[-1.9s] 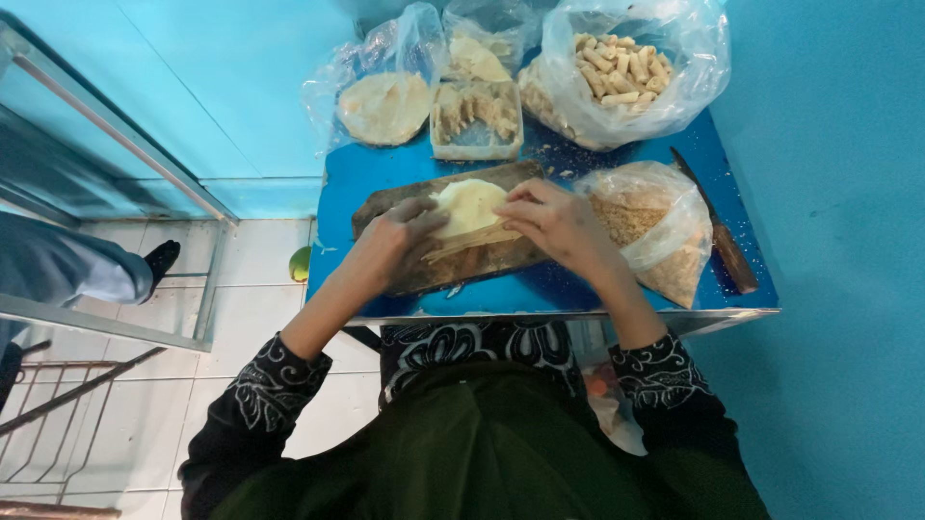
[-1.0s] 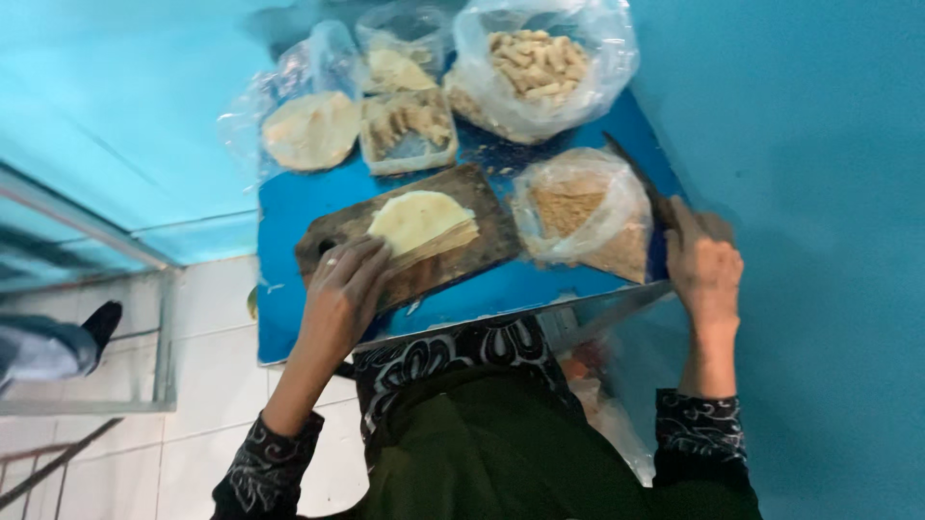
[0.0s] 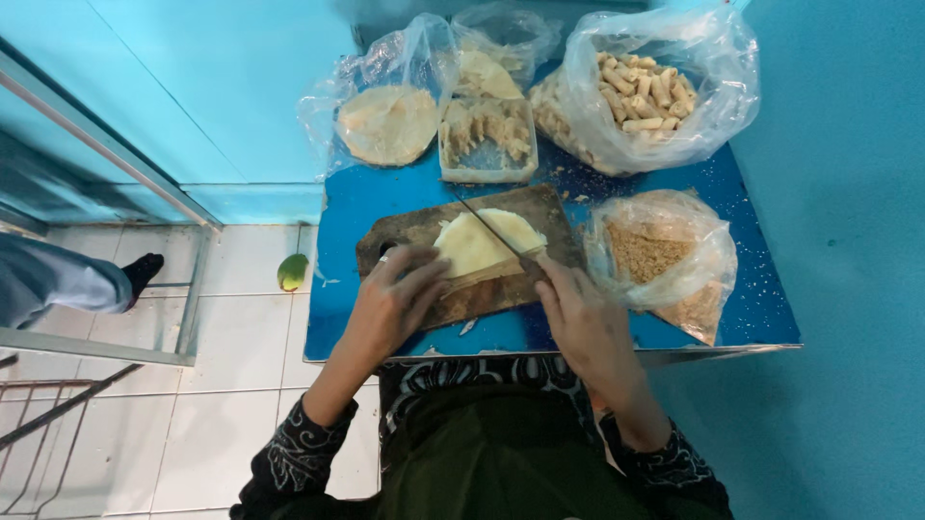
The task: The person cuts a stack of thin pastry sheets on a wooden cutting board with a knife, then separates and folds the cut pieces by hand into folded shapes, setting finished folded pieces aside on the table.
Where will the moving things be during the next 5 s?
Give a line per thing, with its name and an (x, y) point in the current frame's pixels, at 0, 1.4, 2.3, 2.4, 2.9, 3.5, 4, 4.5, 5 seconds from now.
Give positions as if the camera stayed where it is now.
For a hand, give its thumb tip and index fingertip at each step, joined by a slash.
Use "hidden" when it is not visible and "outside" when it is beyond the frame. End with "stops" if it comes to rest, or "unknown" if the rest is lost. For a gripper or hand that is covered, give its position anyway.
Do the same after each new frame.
kitchen knife with wooden handle: (507, 244) (493, 254) (502, 260) (504, 263) (500, 267) (497, 266) (496, 269) (491, 262) (493, 259)
left hand: (441, 284)/(444, 259) (439, 255)/(459, 213) (461, 264)/(498, 228) (460, 266)/(498, 229) (458, 265)/(493, 240) (462, 265)/(500, 236) (461, 264)/(497, 242) (460, 264)/(498, 238) (462, 263)/(503, 235)
right hand: (539, 285)/(542, 255) (513, 316)/(517, 263) (522, 327)/(521, 274) (523, 327)/(523, 274) (531, 338)/(518, 280) (528, 338)/(512, 282) (525, 344)/(511, 285) (517, 329)/(502, 273) (515, 322)/(503, 266)

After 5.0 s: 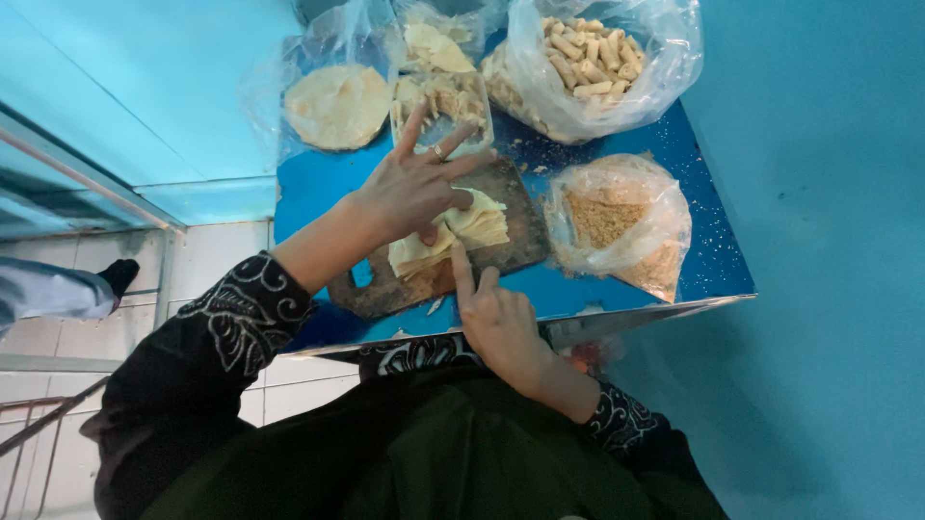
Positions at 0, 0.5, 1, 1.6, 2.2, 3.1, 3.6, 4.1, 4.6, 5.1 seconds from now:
kitchen knife with wooden handle: (452, 235) (458, 241) (465, 254) (487, 291) (741, 218) (665, 161) stops
stack of cut pastry sheets: (448, 231) (451, 233) (454, 236) (453, 239) (434, 241) (389, 227) (333, 215) (346, 237) (277, 199) (257, 165)
wedge stack of cut pastry sheets: hidden hidden hidden hidden (477, 217) (477, 217) (451, 200) hidden hidden hidden
left hand: (422, 243)/(461, 211) (426, 245)/(464, 213) (428, 242)/(464, 212) (427, 254)/(460, 216) (428, 238)/(407, 215) (391, 221)/(372, 189) (328, 206)/(310, 178) (297, 182)/(354, 193) (258, 179)/(242, 167) (251, 123)/(275, 122)
right hand: (479, 296)/(461, 242) (489, 306)/(468, 250) (504, 327)/(481, 271) (528, 366)/(508, 311) (756, 265)/(760, 250) (630, 226)/(629, 199) (470, 224)/(438, 188) (379, 249)/(336, 242) (354, 27)/(368, 20) (269, 73)/(307, 80)

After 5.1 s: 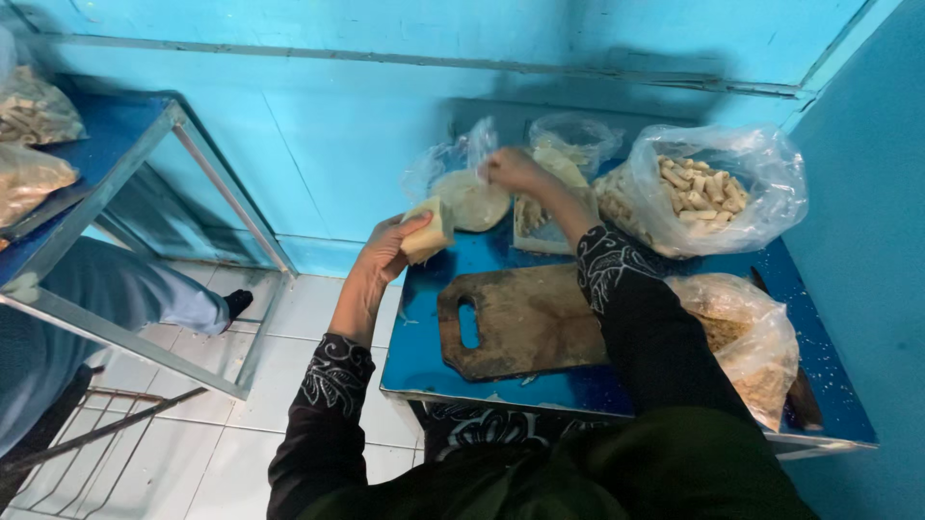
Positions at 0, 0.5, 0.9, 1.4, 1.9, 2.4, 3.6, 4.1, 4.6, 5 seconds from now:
stack of cut pastry sheets: (426, 230) (410, 205) (461, 221) (517, 222) (447, 159) (478, 128) (468, 215) (449, 199) (490, 209) (490, 209)
clear plastic bag: (461, 170) (487, 156) (545, 262) (556, 284) (518, 235) (530, 187) (499, 154) (488, 172) (493, 199) (486, 207)
stack of round pastry sheets: (471, 199) (481, 209) (531, 271) (541, 295) (558, 295) (578, 317) stops
left hand: (437, 201)/(444, 202) (398, 192)/(420, 177) (433, 219)/(457, 191) (495, 213)/(512, 191) (399, 145)/(429, 107) (444, 108)/(470, 86) (485, 214)/(413, 181) (456, 169)/(432, 171) (477, 194)/(469, 208) (456, 219)/(459, 231)
right hand: (452, 170)/(473, 177) (521, 131)/(520, 154) (597, 262)/(588, 269) (604, 289)/(585, 280) (593, 301)/(595, 297) (571, 263)/(549, 269) (486, 171)/(476, 172) (456, 184)/(460, 199) (497, 183)/(500, 179) (467, 237)/(461, 230)

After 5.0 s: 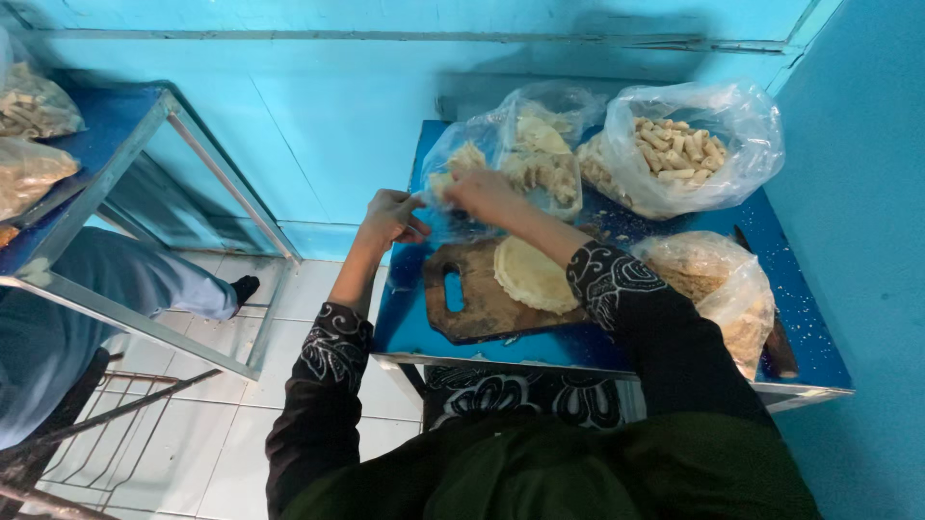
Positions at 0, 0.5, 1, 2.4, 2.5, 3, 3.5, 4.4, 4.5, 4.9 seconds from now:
stack of round pastry sheets: (538, 274) (536, 258) (525, 241) (531, 268) (530, 265) (535, 275) (442, 286) stops
thin round pastry sheet: hidden hidden hidden hidden hidden hidden (625, 250) (530, 276) (537, 276) (546, 284)
left hand: (431, 185)/(437, 198) (432, 214)/(408, 185) (476, 265)/(505, 263) (507, 281)/(519, 286) (514, 289)/(520, 280) (519, 293)/(520, 281) (409, 281)/(400, 278) (480, 267)/(512, 260) (497, 278)/(511, 264) (505, 279)/(520, 269)
right hand: (445, 203)/(439, 197) (525, 289)/(531, 274) (553, 272)/(544, 254) (548, 288)/(546, 286) (547, 294)/(549, 289) (544, 281)/(550, 269) (655, 241)/(639, 223) (561, 266)/(570, 228) (573, 261)/(585, 222) (574, 273)/(586, 212)

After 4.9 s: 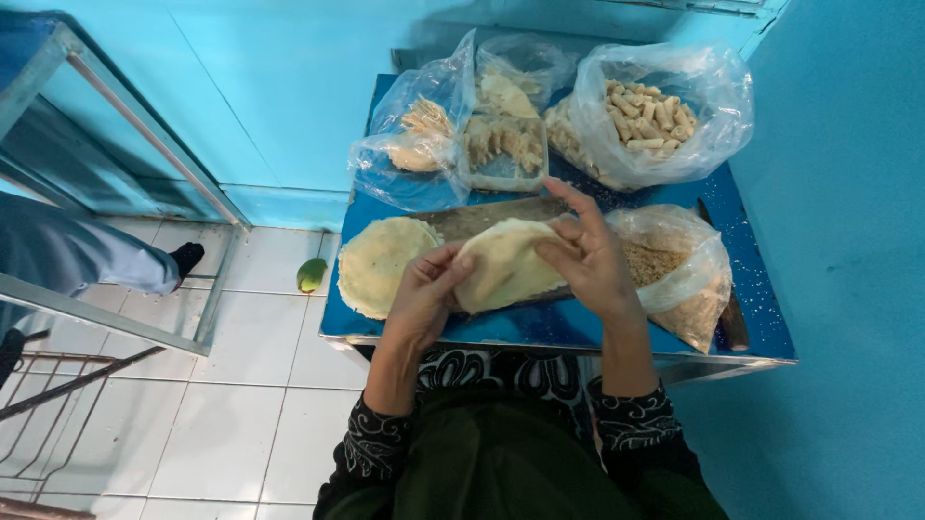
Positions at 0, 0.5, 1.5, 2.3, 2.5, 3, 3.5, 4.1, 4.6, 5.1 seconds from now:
thin round pastry sheet: (509, 263) (497, 272) (492, 272) (515, 261) (509, 260) (501, 257) (499, 250) (493, 261) (490, 250) (487, 252)
left hand: (465, 258)/(481, 246) (474, 254)/(481, 249) (478, 264)/(483, 264) (461, 239)/(474, 239) (445, 248)/(432, 248) (431, 255)/(420, 251) (482, 274)/(472, 250) (471, 260)/(482, 261) (460, 235)/(465, 230) (453, 248)/(457, 242)
right hand: (539, 252)/(553, 184) (513, 245)/(529, 183) (502, 276)/(507, 255) (536, 239)/(533, 241) (532, 238)/(525, 239) (522, 247)/(524, 239) (505, 243)/(504, 237) (515, 258)/(514, 245) (515, 243)/(514, 235) (511, 235)/(513, 230)

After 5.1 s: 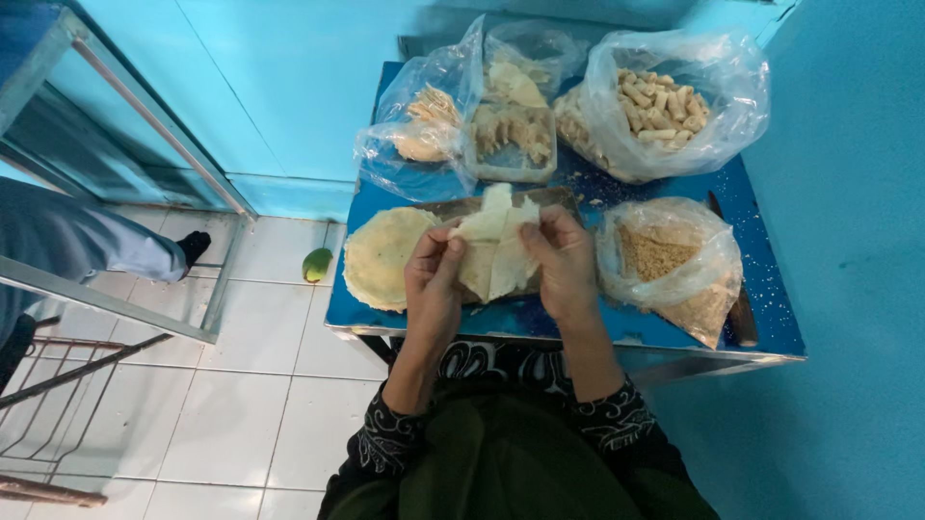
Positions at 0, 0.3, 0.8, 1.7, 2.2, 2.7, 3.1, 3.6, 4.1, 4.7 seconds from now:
thin round pastry sheet: (494, 244) (484, 258) (505, 253) (544, 229) (507, 215) hidden hidden hidden hidden hidden
thin round pastry sheet: hidden hidden hidden (450, 236) (365, 247) (498, 243) (525, 238) (523, 247) stops
left hand: (460, 240)/(463, 234) (490, 251)/(473, 224) (487, 246)/(488, 238) (386, 236)/(391, 230) (327, 236)/(331, 226) (461, 218)/(465, 204) (485, 232)/(475, 185) (484, 241)/(481, 203) (445, 226)/(441, 203) (358, 264)/(359, 259)
right hand: (518, 226)/(521, 222) (503, 249)/(503, 244) (528, 232)/(528, 218) (606, 207)/(573, 194) (521, 248)/(514, 241) (541, 232)/(532, 193) (546, 230)/(552, 179) (535, 243)/(544, 185) (529, 253)/(531, 236) (430, 228)/(431, 225)

